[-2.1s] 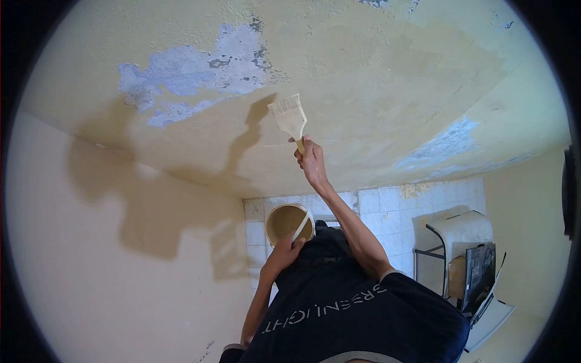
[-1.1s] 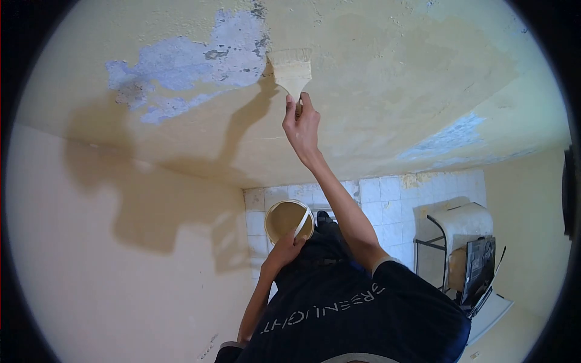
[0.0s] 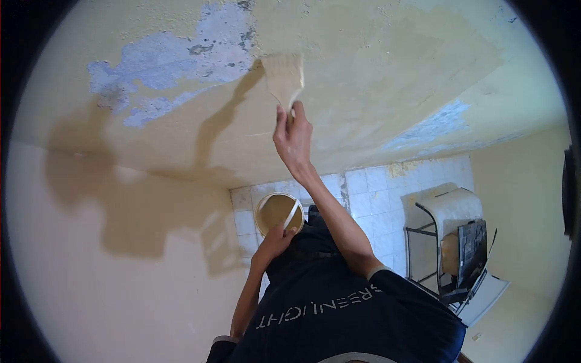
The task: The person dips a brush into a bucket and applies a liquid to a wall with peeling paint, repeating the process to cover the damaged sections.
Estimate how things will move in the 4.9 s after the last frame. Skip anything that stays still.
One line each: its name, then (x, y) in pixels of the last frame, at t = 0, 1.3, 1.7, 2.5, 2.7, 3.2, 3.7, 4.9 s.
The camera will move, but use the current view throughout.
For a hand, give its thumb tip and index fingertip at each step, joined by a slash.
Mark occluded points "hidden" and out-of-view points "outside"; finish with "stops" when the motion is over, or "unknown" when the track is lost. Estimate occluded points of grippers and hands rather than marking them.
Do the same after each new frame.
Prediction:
wide paint brush: (285, 78) (292, 75) (293, 72) (294, 82) (292, 70) (294, 85) (295, 76) (315, 98)
white paint bucket: (279, 215) (274, 213) (278, 211) (273, 217) (274, 216) (278, 212) (275, 215) (300, 220)
left hand: (295, 229)/(288, 221) (291, 224)/(283, 213) (294, 225)/(287, 217) (290, 229)/(282, 218) (292, 227)/(283, 217) (295, 224)/(286, 217) (292, 226)/(284, 218) (320, 231)/(310, 223)
right hand: (282, 109)/(288, 115) (294, 105)/(300, 105) (296, 103)/(303, 104) (298, 110)/(304, 113) (295, 99)/(302, 101) (295, 109)/(303, 115) (295, 99)/(293, 112) (314, 116)/(311, 134)

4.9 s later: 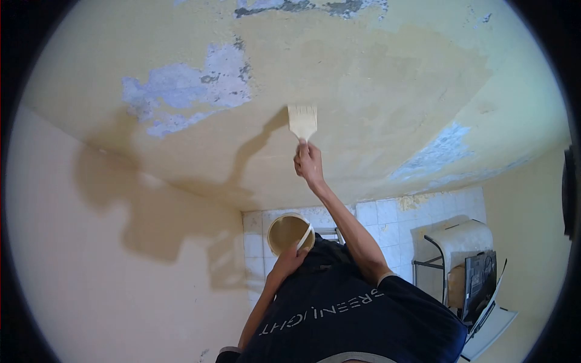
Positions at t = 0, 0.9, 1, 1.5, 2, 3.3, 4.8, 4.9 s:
wide paint brush: (303, 123) (274, 111) (274, 102) (279, 108) (263, 104) (265, 101) (260, 108) (270, 107)
right hand: (302, 139)/(299, 154) (271, 134)/(270, 143) (275, 124)/(273, 135) (283, 129)/(277, 141) (273, 126)/(276, 125) (275, 120)/(271, 129) (271, 127)/(268, 131) (279, 126)/(275, 129)

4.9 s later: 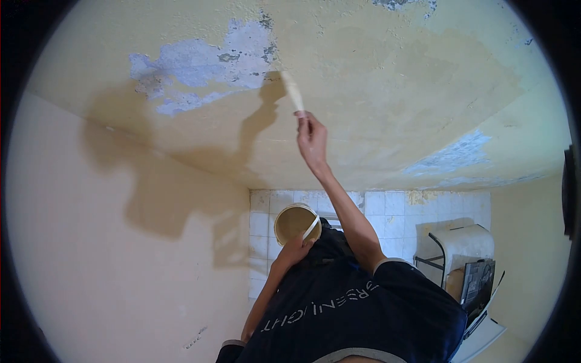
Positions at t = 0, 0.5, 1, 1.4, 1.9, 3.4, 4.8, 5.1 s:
wide paint brush: (294, 93) (303, 89) (287, 83) (284, 75) (279, 76) (302, 154) (307, 220) (303, 221)
white paint bucket: (297, 226) (294, 222) (291, 219) (286, 221) (285, 222) (284, 225) (296, 224) (297, 224)
left hand: (313, 240)/(305, 232) (308, 237)/(301, 227) (306, 235)/(300, 228) (302, 234)/(293, 225) (301, 237)/(293, 229) (295, 234)/(293, 228) (322, 260)/(320, 243) (322, 261)/(319, 247)
right hand: (303, 115)/(298, 117) (307, 112)/(304, 114) (291, 107)/(279, 126) (296, 94)/(285, 118) (289, 95)/(284, 118) (311, 165)/(308, 184) (319, 223)/(318, 223) (312, 224)/(314, 225)

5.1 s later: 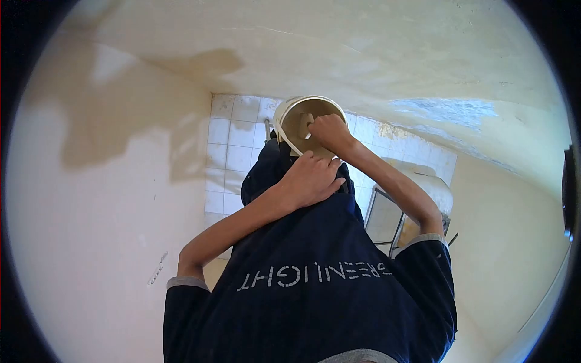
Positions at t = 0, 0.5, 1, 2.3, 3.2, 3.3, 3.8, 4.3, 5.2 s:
wide paint brush: (306, 126) (308, 125) (311, 127) (305, 127) (306, 125) (312, 126) (335, 132) (331, 113) hidden
left hand: (340, 181)/(335, 163) (338, 181)/(335, 164) (340, 183)/(338, 166) (337, 180)/(336, 160) (332, 178)/(330, 158) (330, 176)/(327, 157) (333, 178)/(333, 155) (327, 171)/(326, 148) (318, 164)/(311, 144)
right hand: (318, 133)/(319, 133) (320, 131)/(321, 132) (322, 132)/(323, 134) (318, 131)/(320, 133) (322, 135)/(321, 129) (331, 137)/(333, 127) (353, 142)/(352, 151) (348, 127)/(344, 143) unknown

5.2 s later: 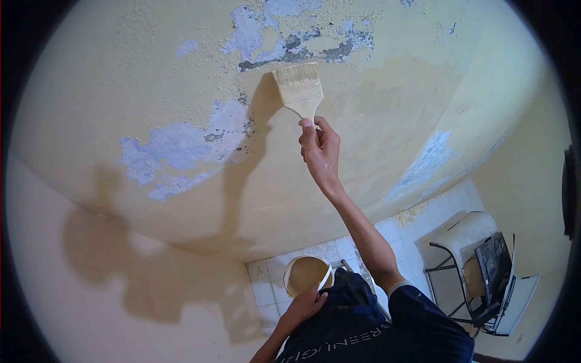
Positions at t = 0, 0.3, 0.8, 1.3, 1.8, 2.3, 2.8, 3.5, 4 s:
wide paint brush: (300, 92) (284, 102) (235, 120) (234, 113) (241, 123) (247, 138) (246, 145) (237, 127) (238, 128)
right hand: (305, 120)/(300, 128) (292, 132)/(288, 139) (244, 147)/(245, 151) (243, 140)/(243, 145) (250, 148)/(248, 154) (255, 159)/(255, 166) (254, 167)/(254, 174) (249, 151)/(246, 158) (251, 153)/(248, 158)

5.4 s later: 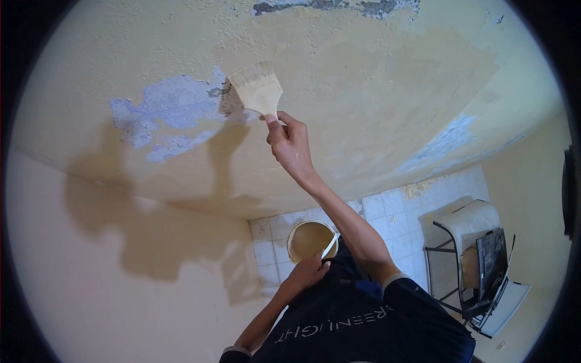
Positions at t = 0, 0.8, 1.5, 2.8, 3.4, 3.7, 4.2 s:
wide paint brush: (259, 90) (263, 91) (259, 106) (268, 96) (263, 95) (265, 104) (264, 103)
white paint bucket: (312, 242) (314, 242) (311, 243) (328, 248) stops
left hand: (328, 265)/(321, 252) (329, 264)/(323, 252) (328, 261)/(321, 254) (349, 265)/(341, 257) stops
right hand: (272, 119)/(267, 125) (272, 121)/(267, 123) (277, 130)/(273, 146) (283, 114)/(282, 136) (279, 117)/(277, 138) (281, 121)/(280, 139) (283, 119)/(284, 138)

